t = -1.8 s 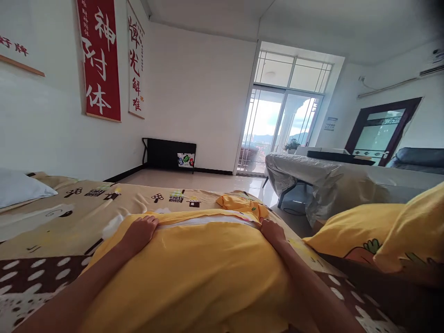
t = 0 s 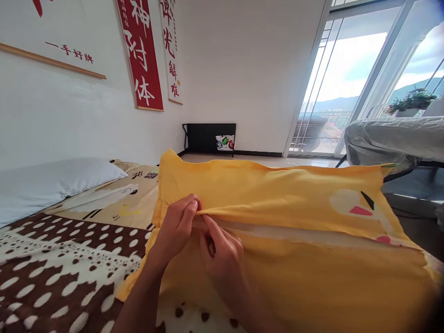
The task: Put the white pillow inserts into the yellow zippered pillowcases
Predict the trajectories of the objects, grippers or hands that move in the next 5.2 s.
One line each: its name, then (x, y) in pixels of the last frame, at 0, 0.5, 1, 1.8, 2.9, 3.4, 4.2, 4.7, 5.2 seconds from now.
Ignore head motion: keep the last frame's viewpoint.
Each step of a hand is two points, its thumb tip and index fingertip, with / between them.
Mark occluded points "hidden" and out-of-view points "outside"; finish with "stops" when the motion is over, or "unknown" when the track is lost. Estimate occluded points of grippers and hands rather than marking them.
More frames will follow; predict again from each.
left hand: (196, 200)/(198, 216) (208, 207)/(214, 217) (218, 213)/(224, 215) (210, 209)/(220, 213) (213, 213)/(217, 217) (206, 227)/(214, 221) (211, 213)/(208, 221) stops
right hand: (204, 231)/(195, 217) (205, 229)/(202, 241) (210, 229)/(208, 244) (207, 229)/(199, 237) (215, 229)/(209, 243) (222, 226)/(216, 230) (227, 225)/(223, 232) stops

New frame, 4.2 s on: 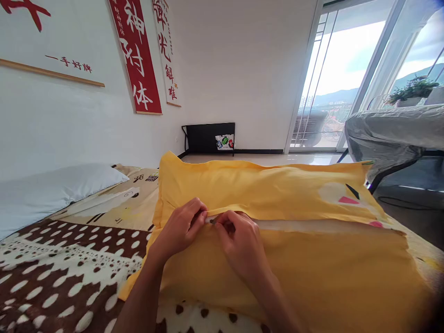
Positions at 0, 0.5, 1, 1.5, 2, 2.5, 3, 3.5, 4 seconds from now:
yellow zippered pillowcase with white insert: (277, 240) (277, 240) (277, 240) (277, 240) (277, 240) (278, 240) (259, 241) (261, 246) (269, 249)
left hand: (204, 212)/(203, 219) (203, 210)/(201, 218) (203, 211)/(202, 219) (205, 223)/(203, 220) (205, 217)/(202, 221) (202, 214)/(199, 221) (206, 212)/(196, 224) (207, 216)/(194, 230) (202, 225)/(179, 236)
right hand: (220, 223)/(217, 229) (217, 222)/(213, 227) (218, 221)/(214, 230) (218, 221)/(216, 229) (222, 220)/(221, 229) (226, 218)/(226, 228) (241, 220)/(235, 226) (280, 235)/(273, 235) (318, 239)/(318, 249)

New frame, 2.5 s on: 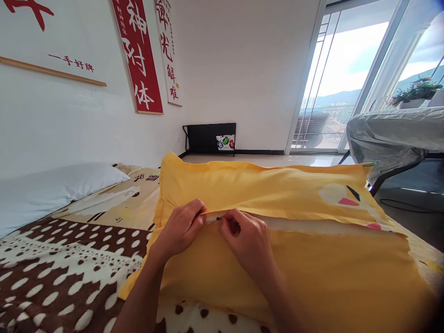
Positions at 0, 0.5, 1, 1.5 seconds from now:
yellow zippered pillowcase with white insert: (279, 240) (260, 242) (261, 247) (269, 250)
left hand: (202, 213)/(200, 220) (207, 211)/(196, 224) (207, 216)/(195, 229) (202, 225)/(179, 235)
right hand: (227, 218)/(227, 228) (242, 220)/(236, 227) (281, 235)/(274, 236) (319, 241)/(319, 251)

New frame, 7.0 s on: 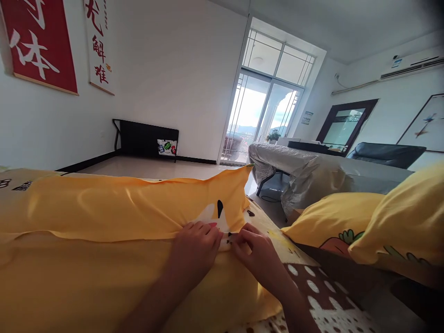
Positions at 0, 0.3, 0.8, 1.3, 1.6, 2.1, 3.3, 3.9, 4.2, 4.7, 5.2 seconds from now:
right hand: (235, 241)/(240, 252) (229, 239)/(235, 251) (234, 237)/(243, 248) (240, 236)/(246, 245) (242, 236)/(246, 244) (245, 234)/(248, 243) (243, 234)/(247, 245) (244, 234)/(245, 239) (245, 234)/(245, 237) (244, 236)/(239, 234) (238, 231)/(239, 234)

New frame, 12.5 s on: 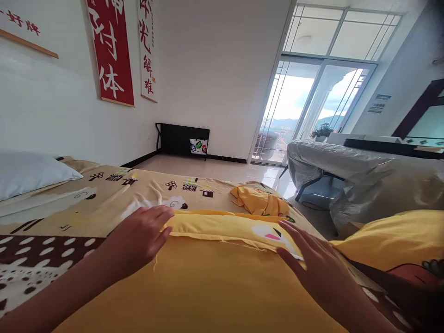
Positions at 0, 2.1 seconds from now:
yellow zippered pillowcase with white insert: (215, 277) (211, 251)
left hand: (165, 231)/(169, 219) (135, 206)/(132, 213)
right hand: (280, 250)/(280, 225) (289, 228)/(288, 233)

